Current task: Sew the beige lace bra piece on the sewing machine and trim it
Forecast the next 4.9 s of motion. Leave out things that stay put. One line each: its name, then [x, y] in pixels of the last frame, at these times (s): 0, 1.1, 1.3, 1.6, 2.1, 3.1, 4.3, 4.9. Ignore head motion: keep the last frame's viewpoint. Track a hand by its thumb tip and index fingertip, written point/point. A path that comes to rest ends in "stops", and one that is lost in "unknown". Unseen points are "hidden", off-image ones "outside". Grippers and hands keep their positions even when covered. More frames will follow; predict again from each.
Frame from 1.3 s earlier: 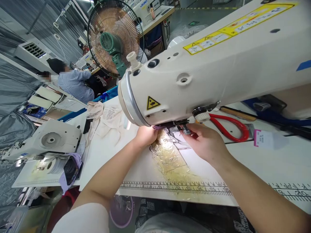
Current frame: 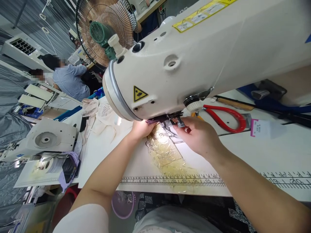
black thread snips: [183, 126] [180, 126] [179, 126] [182, 129] [174, 126] [161, 122] [161, 119] [161, 119]
beige lace bra piece: hidden hidden hidden [153, 120] [133, 112] [140, 110] [140, 107] [141, 106]
left hand: [154, 120]/[152, 123] [152, 124]/[150, 130] [150, 124]/[150, 129] [152, 126]/[153, 131] [149, 121]/[150, 125] [150, 124]/[148, 128] [151, 125]/[150, 129] [152, 125]/[151, 127]
right hand: [176, 125]/[174, 126] [176, 127]/[174, 119] [176, 128]/[177, 130] [175, 129]/[175, 130] unknown

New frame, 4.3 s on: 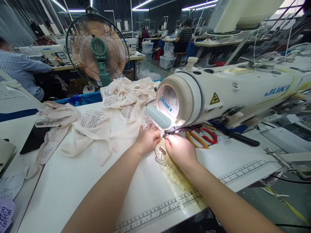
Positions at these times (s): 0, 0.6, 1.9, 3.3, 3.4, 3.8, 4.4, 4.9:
black thread snips: [168, 133] [169, 133] [198, 149] [169, 135] [170, 135] [197, 138] [202, 135] [203, 134]
beige lace bra piece: [146, 120] [147, 119] [158, 130] [158, 133] [158, 133] [153, 130] [137, 126] [137, 124]
left hand: [157, 140]/[158, 143] [158, 140]/[158, 142] [159, 140]/[160, 143] [159, 139]/[157, 142] [158, 139]/[156, 141] [157, 139]/[158, 142] [157, 133]/[156, 133] [157, 135]/[156, 132]
right hand: [168, 140]/[169, 145] [169, 140]/[169, 145] [196, 149]/[194, 152] [171, 140]/[175, 146] [172, 140]/[177, 146] [193, 142]/[194, 143] [197, 135]/[196, 135] [198, 135]/[197, 134]

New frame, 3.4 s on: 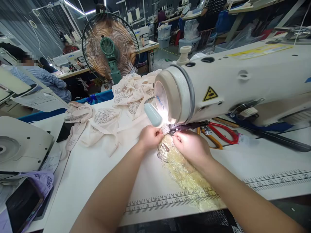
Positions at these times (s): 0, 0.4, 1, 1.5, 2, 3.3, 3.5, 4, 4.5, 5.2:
black thread snips: [174, 131] [206, 136] [214, 132] [216, 132] [188, 142] [173, 132] [184, 143] [215, 145] [247, 148] [252, 141]
beige lace bra piece: [162, 129] [157, 126] [142, 122] [141, 120] [157, 124] [159, 124] [154, 123] [148, 124] [142, 124] [144, 122]
left hand: [162, 135]/[160, 138] [161, 135]/[161, 138] [162, 129]/[162, 129] [161, 131]/[161, 128] [162, 135]/[164, 139] [161, 134]/[161, 137] [160, 135]/[161, 137] unknown
right hand: [177, 137]/[181, 144] [201, 140]/[203, 141] [209, 132]/[208, 132] [210, 133]/[210, 132] [194, 145]/[190, 144] [176, 138]/[178, 143] [185, 145]/[188, 151] unknown

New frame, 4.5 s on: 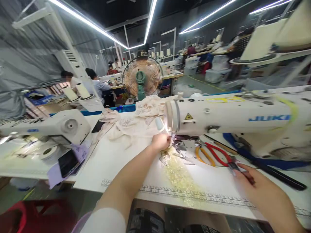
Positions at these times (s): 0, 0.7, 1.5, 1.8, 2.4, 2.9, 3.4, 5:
black thread snips: [244, 174] [250, 168] [237, 164] stops
beige lace bra piece: [155, 132] [156, 131] [154, 132] [152, 133] [152, 132] [150, 132] [153, 135] [163, 132]
left hand: [169, 140]/[169, 143] [170, 142]/[169, 142] [169, 144]/[174, 143] [170, 143]/[174, 145] [168, 139]/[167, 141] [167, 138]/[167, 137] [170, 142]/[172, 141] [174, 147]/[176, 150]
right hand: [238, 171]/[239, 168] [238, 165]/[240, 161] [176, 152]/[175, 141] [176, 154]/[174, 143] [177, 151]/[173, 148] stops

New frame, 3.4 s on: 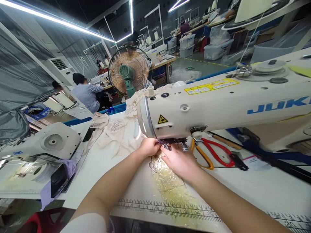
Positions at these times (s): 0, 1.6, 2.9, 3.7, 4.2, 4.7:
beige lace bra piece: [139, 139] [151, 134] [146, 133] [138, 143] [135, 156] [134, 159]
left hand: [160, 144]/[163, 142] [164, 150]/[166, 154] [160, 143]/[162, 147] [134, 156]/[133, 158] [134, 150]/[139, 150] [134, 144]/[135, 147]

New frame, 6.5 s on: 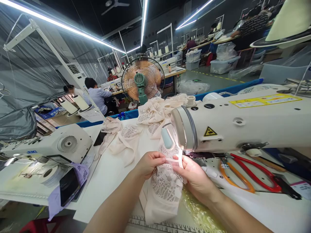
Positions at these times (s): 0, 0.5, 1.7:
right hand: [173, 164]/[171, 156] [175, 160]/[172, 154] [178, 157]/[175, 158]

